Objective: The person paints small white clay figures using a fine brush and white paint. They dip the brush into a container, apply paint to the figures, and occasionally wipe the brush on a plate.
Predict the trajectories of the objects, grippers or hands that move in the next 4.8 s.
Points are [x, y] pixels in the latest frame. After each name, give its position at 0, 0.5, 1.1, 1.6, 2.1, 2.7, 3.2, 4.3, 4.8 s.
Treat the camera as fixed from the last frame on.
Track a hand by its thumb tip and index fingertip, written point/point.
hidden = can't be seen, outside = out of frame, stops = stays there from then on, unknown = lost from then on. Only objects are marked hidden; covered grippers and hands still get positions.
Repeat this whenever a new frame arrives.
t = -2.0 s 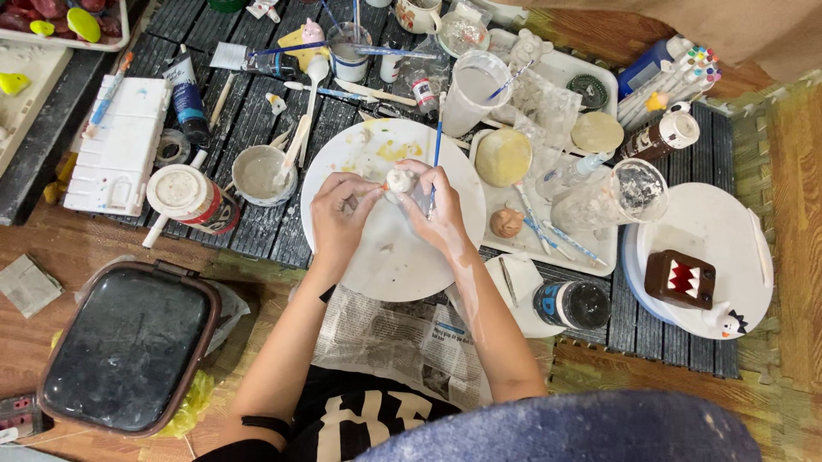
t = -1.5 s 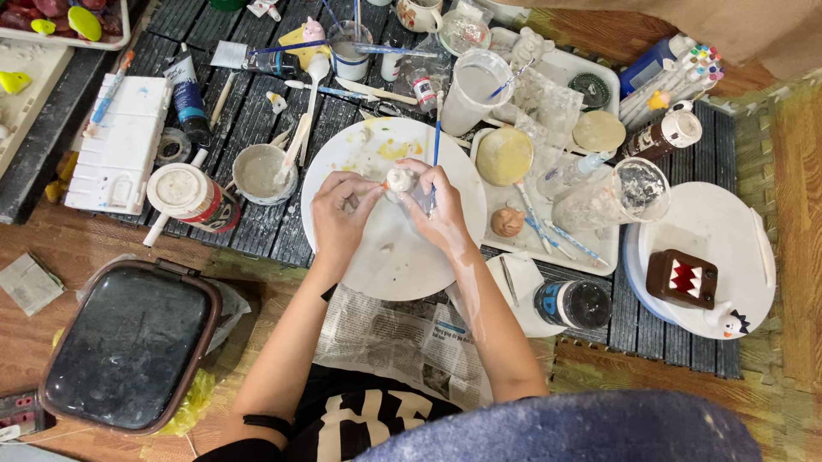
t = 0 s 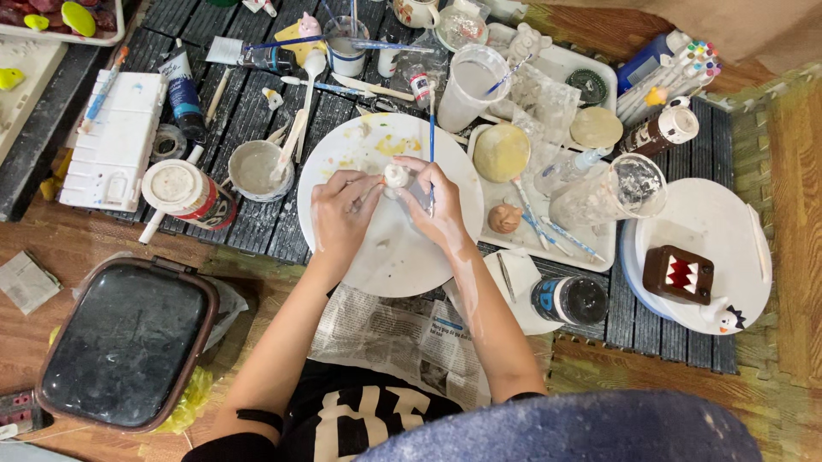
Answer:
thin blue paintbrush: [432, 139] [426, 134] [485, 209] [487, 214] [476, 219] [460, 235] [348, 238] [279, 194] [323, 187]
white clay duck with orange beak: [396, 177] [391, 175] [384, 191] stops
small white clay piece: hidden hidden hidden hidden hidden [320, 218] [265, 229] [268, 220] [279, 220]
left hand: [382, 191]/[380, 180] [347, 207]/[339, 186] [356, 209]/[350, 183] [411, 267]/[410, 255] [378, 230]/[375, 217] [318, 230]/[317, 215] [272, 239]/[267, 227] [271, 228]/[272, 218] [273, 227]/[276, 217]
right hand: [398, 190]/[423, 188] [397, 186]/[421, 176] [500, 246]/[483, 235] [496, 246]/[486, 234] [486, 255]/[477, 240] [487, 254]/[477, 245] [372, 253]/[373, 244] [293, 188]/[292, 181] [346, 191]/[344, 186]

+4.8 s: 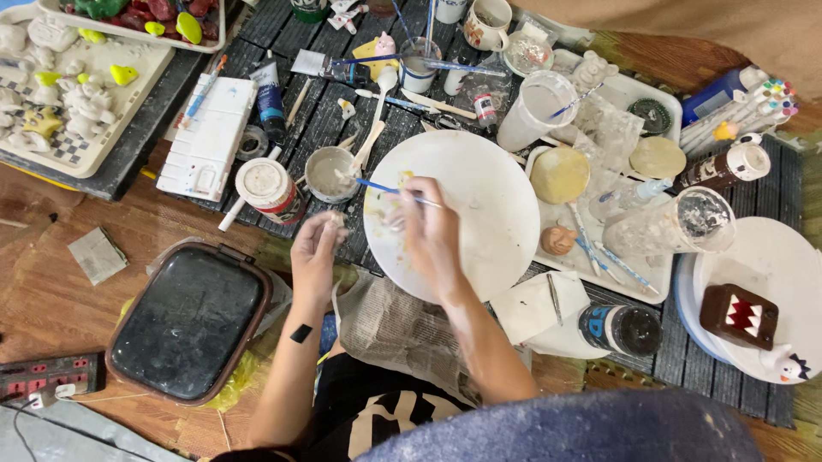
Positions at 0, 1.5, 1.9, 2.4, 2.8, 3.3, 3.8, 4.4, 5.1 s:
thin blue paintbrush: [385, 189] [468, 262] [352, 195] [338, 191] [376, 202] [401, 240] [404, 246] [347, 193] [488, 246]
small white clay piece: [335, 219] [379, 227] [288, 240] [282, 241] [312, 221] [336, 216] [336, 221] [283, 239] [381, 261]
left hand: [330, 225]/[333, 216] [381, 241]/[373, 226] [282, 250]/[279, 237] [275, 248]/[277, 236] [305, 228]/[309, 217] [334, 224]/[336, 213] [333, 229]/[337, 218] [278, 245]/[278, 236] [371, 265]/[376, 257]
right hand: [406, 194]/[404, 189] [493, 288]/[494, 282] [361, 201]/[365, 193] [356, 188]/[357, 185] [408, 206]/[404, 203] [433, 252]/[433, 248] [432, 274]/[434, 266] [360, 191]/[361, 187] [515, 262]/[514, 254]

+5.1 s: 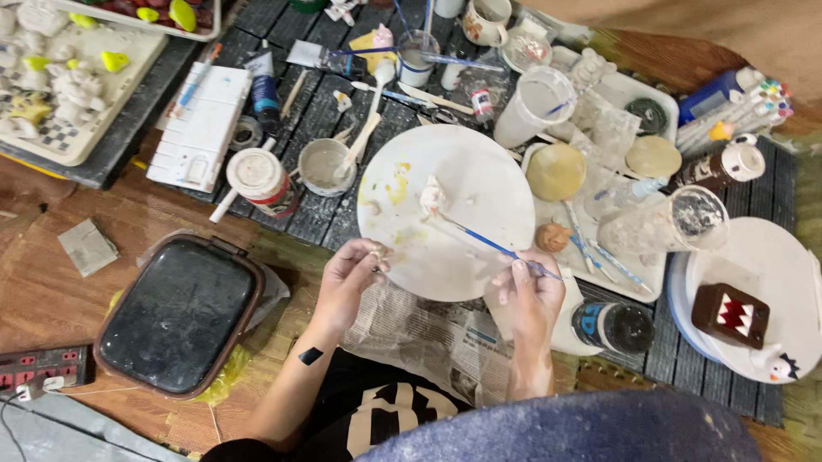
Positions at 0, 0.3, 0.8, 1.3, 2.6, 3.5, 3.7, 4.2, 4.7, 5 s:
thin blue paintbrush: [489, 243] [489, 251] [490, 243] [495, 239] [473, 160] [470, 161] [468, 161] [504, 159] [524, 190] [526, 186]
white clay duck with orange beak: [433, 198] [433, 198] [433, 198] [433, 198] [450, 189] stops
small white clay piece: [381, 254] [396, 254] [398, 252] [398, 253] [435, 199] [439, 201] [441, 203] hidden hidden hidden
left hand: [371, 258]/[376, 250] [393, 260]/[396, 252] [395, 260]/[397, 253] [394, 260]/[396, 253] [437, 209]/[426, 190] [439, 207]/[434, 197] [440, 208]/[435, 200] [417, 216]/[415, 199] [435, 220]/[441, 171] [435, 218]/[433, 177]
right hand: [516, 260]/[516, 252] [514, 264]/[513, 259] [512, 253]/[510, 248] [520, 248]/[517, 246] [466, 191]/[471, 175] [468, 197]/[469, 179] [467, 196]/[468, 178] [496, 184]/[496, 173] [514, 215]/[521, 207] [517, 208]/[523, 200]

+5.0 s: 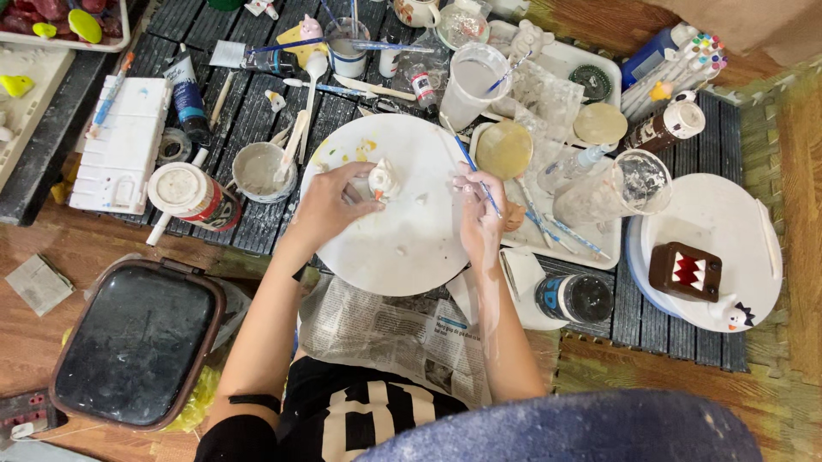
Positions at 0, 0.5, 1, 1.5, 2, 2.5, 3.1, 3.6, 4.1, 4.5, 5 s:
thin blue paintbrush: [471, 164] [478, 181] [456, 194] [450, 175] [482, 186] [433, 217] [465, 204] [515, 202] [510, 230] [530, 240] [498, 269]
white clay duck with orange beak: [383, 181] [405, 208] stops
small white clay piece: [423, 196] [423, 196] [423, 196] [423, 196] [452, 220] [418, 256] [369, 237] [339, 229] [344, 236] [358, 245] [362, 241]
left hand: [380, 210]/[372, 167] [348, 233]/[333, 192] [405, 262]/[409, 245] [375, 257]/[372, 249] [355, 236]/[358, 224] [404, 265]/[406, 250] [363, 248]/[365, 228] [333, 238]/[334, 230] [340, 247]/[340, 236] [357, 259]/[353, 247] [360, 250]/[356, 241]
right hand: [465, 188]/[470, 179] [470, 218]/[473, 201] [461, 234]/[460, 214] [437, 222]/[442, 206] [448, 229]/[463, 223] [411, 267]/[430, 261] [439, 238]/[452, 237] [475, 239]/[490, 226] [531, 270]/[525, 246] [550, 268]/[547, 260] [541, 274]/[529, 269]

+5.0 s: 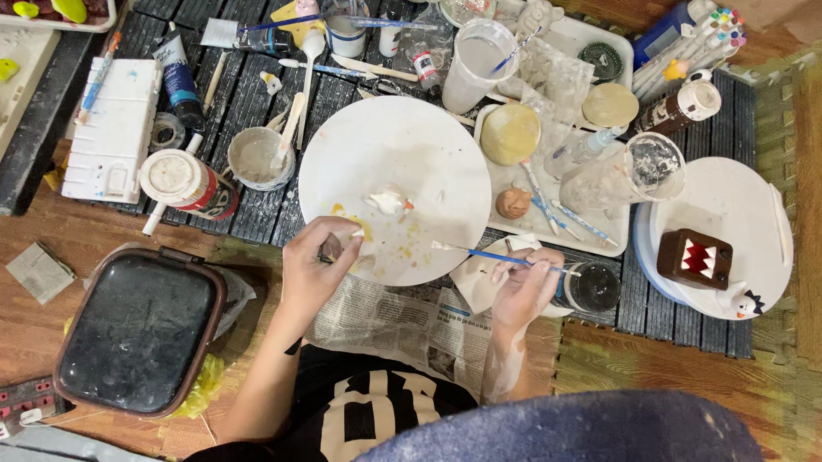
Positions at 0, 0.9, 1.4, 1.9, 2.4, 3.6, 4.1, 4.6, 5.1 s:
thin blue paintbrush: [501, 258] [499, 257] [498, 257] [495, 257] [495, 258] [465, 252] [464, 255] [453, 263] [453, 264]
small white clay piece: [358, 234] [387, 200] [391, 199] [399, 200] [400, 201] [409, 210] [410, 211] [397, 200] [393, 202]
left hand: [359, 239]/[354, 230] [380, 204]/[376, 198] [379, 206]/[379, 198] [386, 209]/[384, 201] [383, 212]/[385, 205] [397, 218]/[396, 213] [398, 221]/[398, 213] [384, 208]/[384, 199] [380, 213]/[387, 200]
right hand: [546, 263]/[533, 258] [542, 259]/[528, 258] [541, 260]/[528, 258] [540, 260]/[526, 259] [537, 259]/[524, 259] [507, 250]/[490, 250] [505, 250]/[489, 253] [494, 256]/[481, 257] [492, 257]/[479, 257]

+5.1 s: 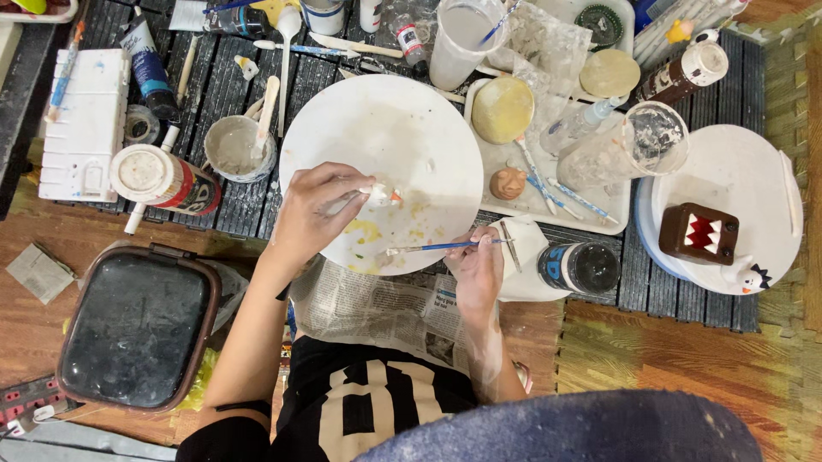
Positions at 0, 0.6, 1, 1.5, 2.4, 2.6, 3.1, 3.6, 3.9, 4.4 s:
thin blue paintbrush: [447, 246] [444, 249] [479, 246] [465, 176] [248, 160] [248, 156] [243, 156] [281, 164] [335, 202] [337, 220]
small white clay piece: [369, 189] [306, 227] [329, 239] [324, 243] [248, 242] [253, 239] [243, 233] [252, 214] [269, 198] [283, 195]
left hand: [364, 199]/[370, 184] [311, 229]/[305, 216] [324, 244]/[322, 234] [316, 250]/[323, 237] [244, 246]/[248, 235] [245, 243]/[249, 233] [241, 239]/[242, 230] [250, 220]/[252, 211] [268, 207]/[267, 198] [282, 204]/[282, 198]
right hand: [488, 237]/[474, 237] [487, 241]/[472, 242] [519, 254]/[509, 250] [486, 218]/[472, 204] [263, 160]/[254, 155] [276, 161]/[266, 156] [253, 162]/[243, 154] [313, 177]/[296, 165] [379, 222]/[364, 207] [375, 248]/[361, 239]

